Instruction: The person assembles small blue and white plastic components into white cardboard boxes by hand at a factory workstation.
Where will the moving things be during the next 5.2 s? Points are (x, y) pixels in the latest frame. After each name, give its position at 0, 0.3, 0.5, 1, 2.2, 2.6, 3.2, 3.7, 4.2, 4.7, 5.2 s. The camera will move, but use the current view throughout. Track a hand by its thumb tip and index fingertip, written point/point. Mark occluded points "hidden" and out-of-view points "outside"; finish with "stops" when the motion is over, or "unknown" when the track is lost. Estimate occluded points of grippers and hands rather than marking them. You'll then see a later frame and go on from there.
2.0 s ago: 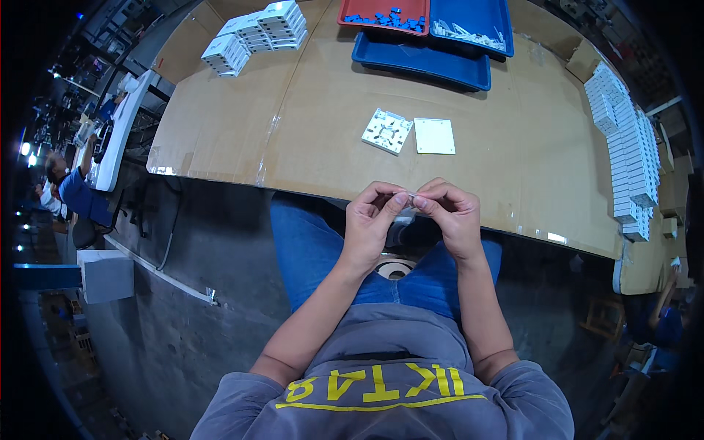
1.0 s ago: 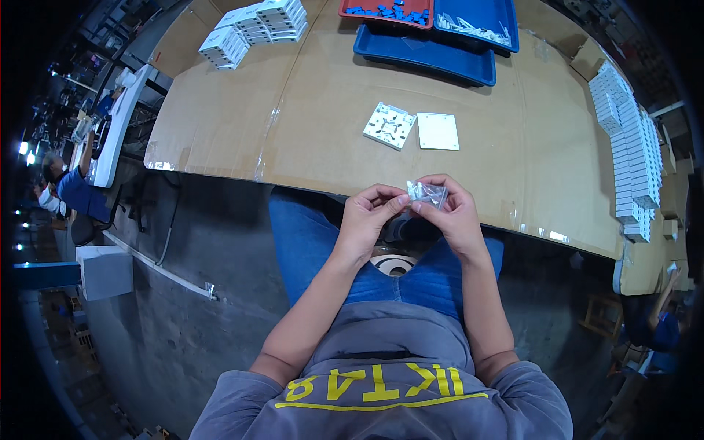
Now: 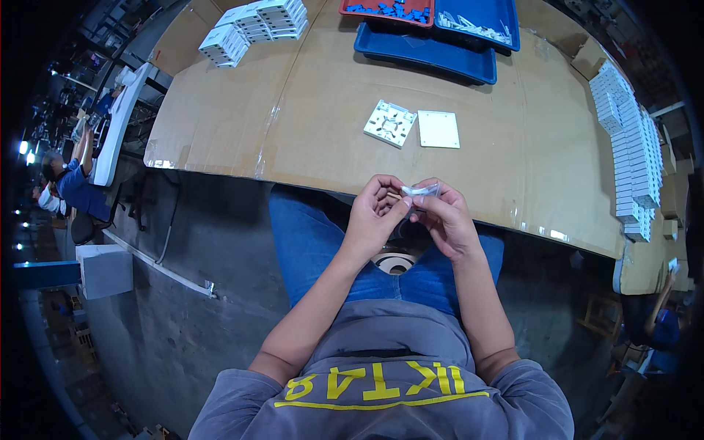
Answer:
small clear bag of screws and wall plugs: (420, 191) (418, 186) (416, 191) (412, 187) (407, 193) (407, 187) (396, 124) (390, 124) (395, 127) (411, 127) (410, 125)
white square slotted plastic base: (391, 123) (391, 123) (391, 123) (391, 123) (391, 123) (391, 123) (391, 123) (388, 120) (391, 122) (409, 121) (407, 118)
left hand: (410, 202)/(403, 189) (403, 194)/(396, 183) (404, 197)/(397, 185) (397, 192)/(395, 183) (393, 189)/(396, 179) (390, 193)/(390, 182) (387, 124)/(390, 114) (378, 126)/(379, 120) (383, 148)/(385, 133) (403, 154)/(400, 123) (402, 151)/(393, 110)
right hand: (420, 197)/(415, 186) (417, 191)/(413, 179) (416, 195)/(413, 179) (415, 191)/(413, 180) (418, 192)/(418, 177) (419, 192)/(416, 177) (410, 125)/(410, 117) (402, 128)/(407, 128) (412, 135)/(412, 133) (427, 120)/(426, 118) (411, 12)/(402, 4)

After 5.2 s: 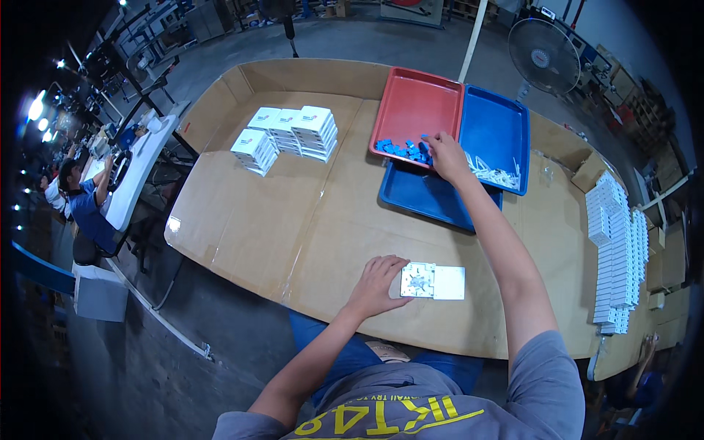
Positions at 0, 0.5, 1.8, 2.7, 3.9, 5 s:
small clear bag of screws and wall plugs: (418, 282) (418, 282) (418, 282) hidden (417, 280) (430, 303)
white square slotted plastic base: (418, 279) (418, 279) (420, 278) (412, 279) (420, 283) (436, 307)
white square plastic cover: (449, 283) (449, 283) (449, 283) (449, 283) (464, 284) (477, 282)
small blue plastic connector: hidden (436, 128) (452, 248) (411, 269) (419, 265) (446, 315)
left hand: (409, 297)/(407, 262) (411, 297)/(408, 264) (409, 294)/(406, 259) (409, 295)/(404, 258) (420, 293)/(407, 256) (410, 281)/(446, 288)
right hand: (435, 149)/(428, 138) (440, 137)/(443, 132) (451, 257)/(452, 239) (412, 274)/(411, 264) (473, 275)/(471, 273) (495, 267)/(470, 252)

